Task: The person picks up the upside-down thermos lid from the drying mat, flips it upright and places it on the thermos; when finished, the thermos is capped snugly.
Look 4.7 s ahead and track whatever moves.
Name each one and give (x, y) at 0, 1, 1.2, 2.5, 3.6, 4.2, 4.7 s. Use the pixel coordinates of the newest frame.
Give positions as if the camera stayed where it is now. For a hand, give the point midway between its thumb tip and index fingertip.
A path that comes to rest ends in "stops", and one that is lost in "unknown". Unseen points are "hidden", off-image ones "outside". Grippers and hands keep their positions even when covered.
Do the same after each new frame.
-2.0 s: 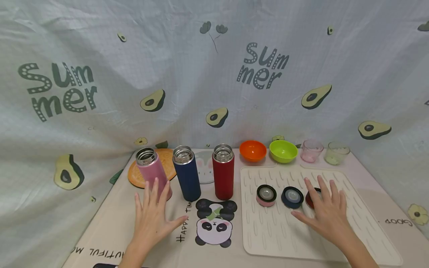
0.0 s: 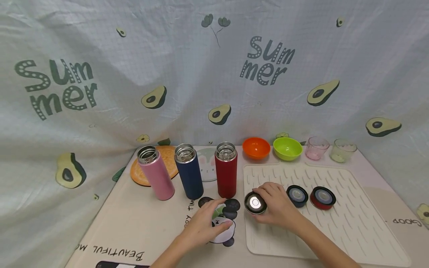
pink thermos lid: (255, 203) (234, 221) (232, 218) (233, 214) (194, 185) (155, 160) (142, 150)
left hand: (226, 209) (232, 218) (228, 215) (227, 216) (135, 160) (147, 159) (148, 164)
right hand: (250, 203) (228, 220) (229, 218) (225, 212) (189, 186) (151, 160) (137, 150)

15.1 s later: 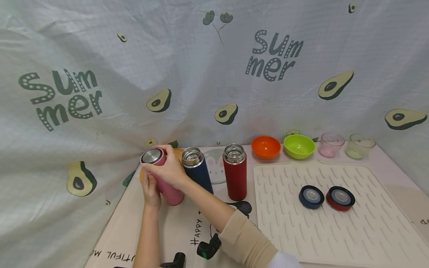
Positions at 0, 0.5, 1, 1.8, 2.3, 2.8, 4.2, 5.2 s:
left hand: (149, 166) (149, 165) (150, 167) (151, 167) (150, 167) (150, 167) (153, 204) (205, 240)
right hand: (147, 155) (148, 155) (147, 155) (148, 156) (147, 155) (147, 156) (226, 219) (307, 195)

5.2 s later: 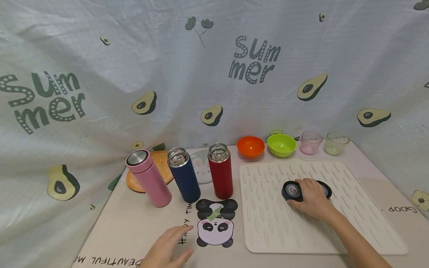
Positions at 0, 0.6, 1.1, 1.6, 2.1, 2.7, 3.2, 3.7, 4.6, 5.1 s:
navy blue thermos lid: (292, 191) (273, 195) (236, 223) (225, 222) (226, 219) (227, 209) (203, 185) (178, 162) (175, 153) (176, 152)
left hand: (192, 238) (217, 227) (230, 220) (225, 218) (226, 222) (213, 209) (171, 177) (167, 164) (173, 164) (173, 164)
right hand: (289, 191) (269, 195) (232, 223) (225, 224) (224, 220) (220, 208) (198, 185) (174, 163) (171, 150) (172, 148)

